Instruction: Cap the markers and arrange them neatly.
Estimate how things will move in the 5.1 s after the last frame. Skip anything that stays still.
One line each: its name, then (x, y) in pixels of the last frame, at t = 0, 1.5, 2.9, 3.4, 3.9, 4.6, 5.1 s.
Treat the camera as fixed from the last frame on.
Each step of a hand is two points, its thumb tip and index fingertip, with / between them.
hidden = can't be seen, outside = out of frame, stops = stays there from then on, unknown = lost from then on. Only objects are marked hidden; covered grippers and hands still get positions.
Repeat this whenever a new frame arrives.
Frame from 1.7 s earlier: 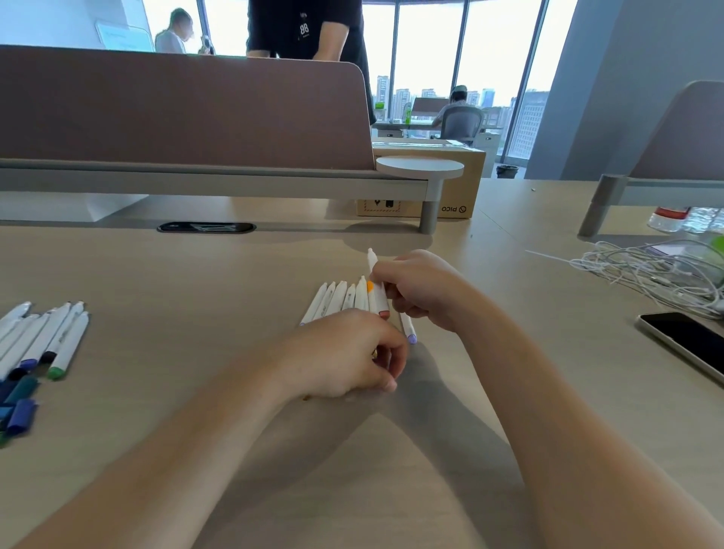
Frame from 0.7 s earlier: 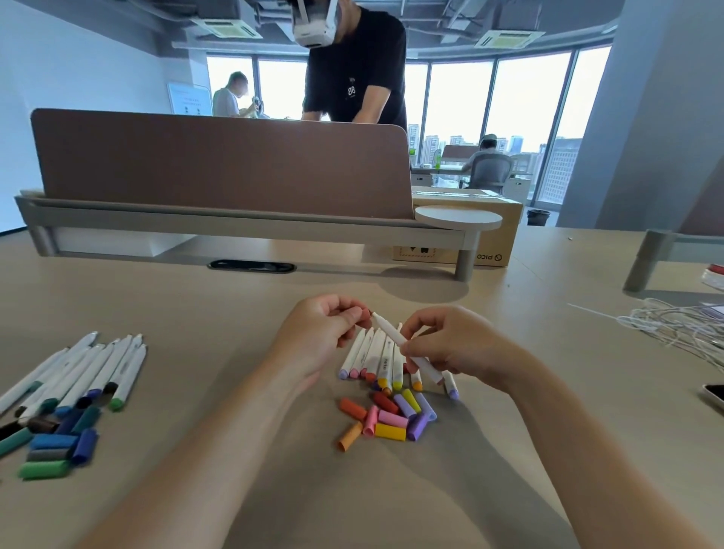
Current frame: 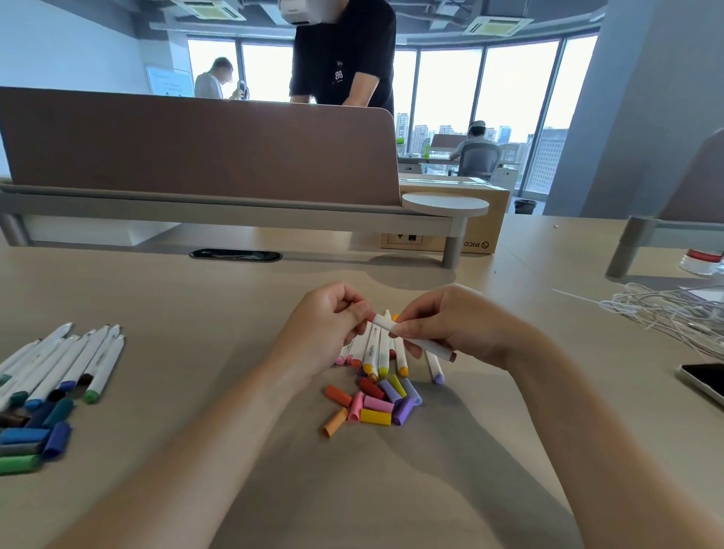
white marker with dusty rose end: (413, 337) (417, 358) stops
dusty rose cap: (369, 316) (407, 325) stops
white marker with lilac end: (434, 366) (425, 324) (382, 351) (380, 351) (377, 341) (391, 335) (425, 353)
lilac cap: (389, 391) (394, 394) (339, 302) (348, 310) (348, 303) (363, 297) (417, 326)
left hand: (363, 303)/(370, 311) (398, 372)/(405, 373) (332, 313)/(341, 295) (338, 307)/(348, 300) (338, 304)/(348, 295) (354, 304)/(358, 290) (363, 312)/(375, 309)
right hand: (390, 323)/(392, 340) (411, 322)/(429, 329) (378, 356)/(385, 360) (374, 356)/(379, 358) (365, 345)/(373, 352) (375, 323)/(381, 335) (419, 324)/(438, 339)

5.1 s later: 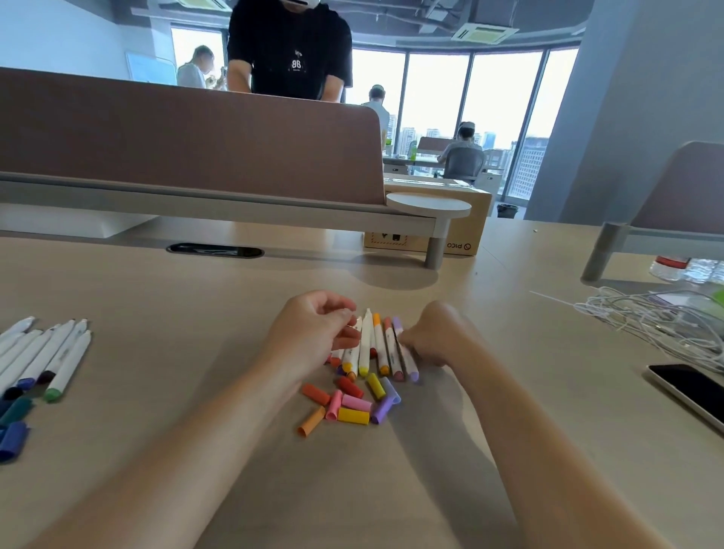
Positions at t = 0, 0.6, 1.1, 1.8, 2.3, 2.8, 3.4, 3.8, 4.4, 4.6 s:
white marker with lemon yellow end: (365, 344) (365, 344) (360, 342) (359, 346) (396, 302) (384, 309) (349, 355) (360, 348) (416, 345) (415, 360)
lemon yellow cap: (376, 386) (376, 386) (376, 386) (376, 386) (376, 383) (372, 317) (311, 304) (327, 312) (401, 314) (400, 319)
left hand: (343, 310)/(355, 307) (333, 306)/(349, 306) (342, 306)/(355, 310) (350, 310)/(359, 316) (393, 387)/(388, 375) (362, 319)/(376, 326) (304, 290)/(308, 290) (323, 298)/(321, 302) (355, 311)/(366, 307) (342, 306)/(355, 305)
right hand: (399, 323)/(419, 339) (366, 341)/(383, 348) (373, 339)/(380, 349) (362, 336)/(372, 346) (394, 309)/(397, 322) (382, 315)/(377, 311) (339, 353)/(340, 358) (338, 335)/(344, 351) (412, 329)/(425, 337) (406, 327)/(414, 333)

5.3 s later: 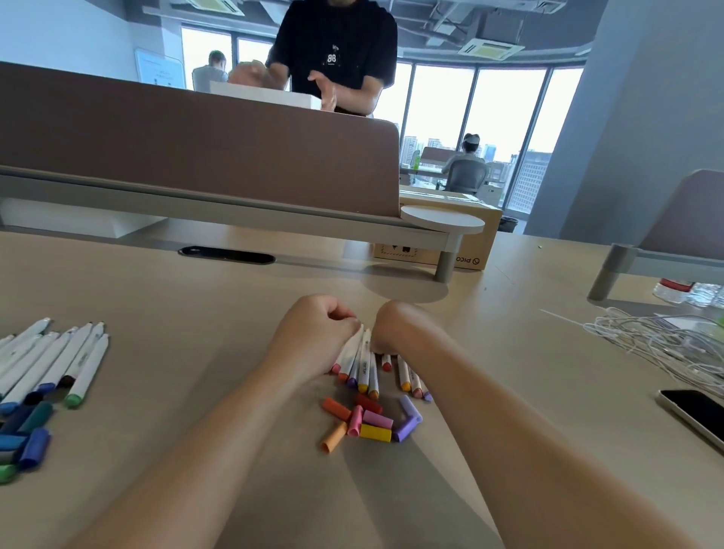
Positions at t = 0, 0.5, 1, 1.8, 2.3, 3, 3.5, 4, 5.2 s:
white marker with red end: (386, 358) (395, 341) (397, 336) (365, 364) (376, 345) (393, 372) stops
red cap: (369, 404) (373, 406) (376, 395) (325, 315) (343, 309) hidden hidden hidden hidden
white marker with tan orange end: (373, 371) (373, 371) (373, 371) (373, 371) (373, 371) (373, 371) (376, 352) (388, 345) (355, 374)
tan orange cap: (334, 437) (334, 437) (334, 437) (334, 437) (334, 437) (334, 437) (334, 437) (332, 439) (319, 318)
left hand: (359, 315)/(363, 320) (370, 391)/(380, 397) (378, 394)/(376, 391) (323, 302)/(321, 305) (342, 312)/(342, 307) (347, 307)/(359, 311) (359, 325)/(356, 333) (357, 432)/(339, 419) (314, 306)/(318, 302)
right hand: (388, 341)/(394, 344) (393, 344)/(411, 353) (390, 337)/(406, 357) (365, 370)/(362, 376) (368, 341)/(371, 353) (384, 350)/(390, 354) (374, 350)/(387, 358) (379, 335)/(406, 352) (348, 370)/(350, 377)

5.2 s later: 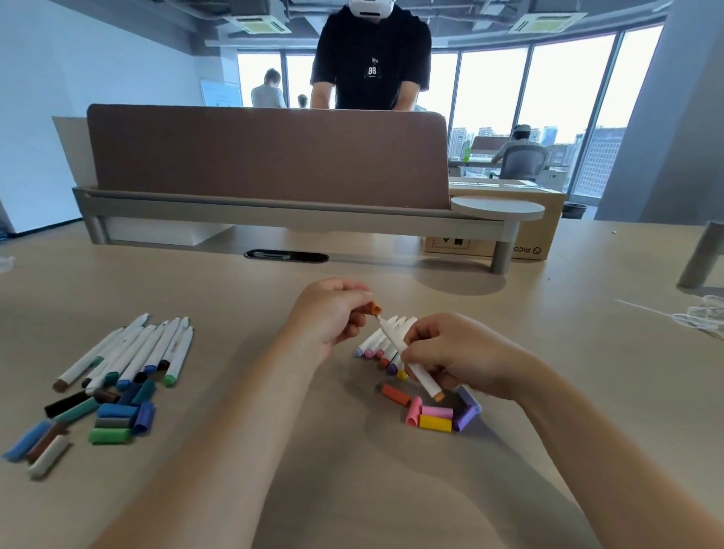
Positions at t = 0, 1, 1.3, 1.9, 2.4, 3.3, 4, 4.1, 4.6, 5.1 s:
white marker with tan orange end: (409, 359) (442, 352) (442, 367) stops
tan orange cap: (372, 309) (435, 320) (435, 323) (436, 328) stops
white marker with golden yellow end: (416, 357) (416, 357) (416, 357) (425, 341) (459, 331) (420, 354) (426, 349) (421, 352) (428, 354) (427, 371)
golden yellow cap: (436, 423) (436, 423) (436, 423) (436, 423) (441, 427) (376, 305) (392, 314) (394, 313) (428, 322) hidden
white marker with purple end: (403, 353) (403, 353) (403, 353) (403, 353) (403, 353) (403, 353) (403, 353) (403, 353) (403, 353) (385, 354)
left hand: (368, 297)/(371, 294) (399, 299)/(408, 297) (392, 296)/(401, 301) (408, 313)/(406, 326) (447, 438)/(438, 417) (372, 297)/(371, 294) (390, 304)/(386, 304) (392, 302)/(389, 299) (386, 293)/(393, 301) (372, 289)/(383, 295)
right hand: (402, 358)/(405, 365) (429, 337)/(451, 346) (424, 333)/(431, 338) (421, 331)/(436, 342) (448, 327)/(463, 338) (419, 356)/(425, 367) (413, 332)/(418, 353) (412, 338)/(417, 357) (436, 347)/(440, 355) (406, 340)/(415, 348)

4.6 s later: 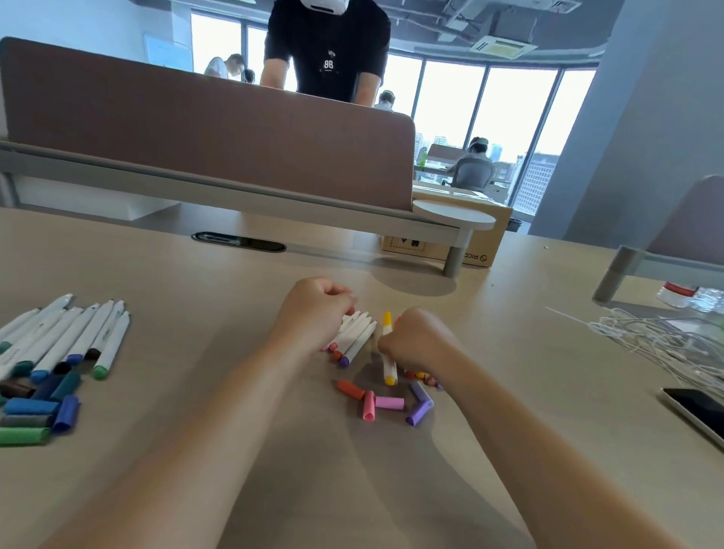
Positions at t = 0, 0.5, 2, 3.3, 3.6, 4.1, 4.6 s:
white marker with purple end: (359, 344) (351, 350) (432, 320) (394, 347) (383, 338) (374, 353) hidden
purple cap: (420, 412) (420, 412) (411, 391) (360, 315) (359, 304) (373, 323) hidden
left hand: (351, 289)/(356, 297) (336, 283)/(347, 290) (420, 393)/(411, 390) (354, 308)/(364, 315) (345, 293)/(347, 293) (341, 345)/(326, 341) (322, 341)/(320, 339)
right hand: (394, 344)/(397, 352) (365, 336)/(372, 345) (419, 320)/(427, 338) (389, 346)/(387, 346) (378, 334)/(382, 346) (375, 333)/(379, 333) (337, 389)/(352, 386)

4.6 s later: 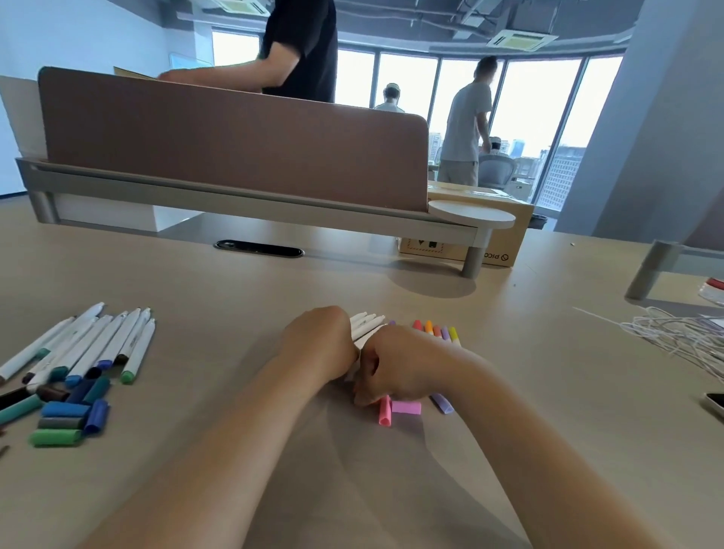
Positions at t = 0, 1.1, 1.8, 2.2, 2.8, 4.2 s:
white marker with red-orange end: (369, 337) (386, 321) (393, 320) (374, 329) (370, 348) (370, 348)
red-orange cap: (360, 392) (427, 296) (420, 299) (392, 311) (387, 326) (387, 326)
white marker with coral pink end: hidden (365, 327) (365, 327) (365, 327) (365, 327) (362, 290)
left hand: (338, 346)/(335, 343) (354, 335)/(353, 341) (372, 331)/(377, 332) (356, 341)/(358, 342) (328, 329)/(341, 338) (345, 309)/(357, 305)
right hand: (352, 394)/(368, 391) (440, 291)/(429, 293) (429, 291)/(417, 296) (430, 300)/(421, 303) (409, 309)/(406, 322) (365, 410)/(368, 401)

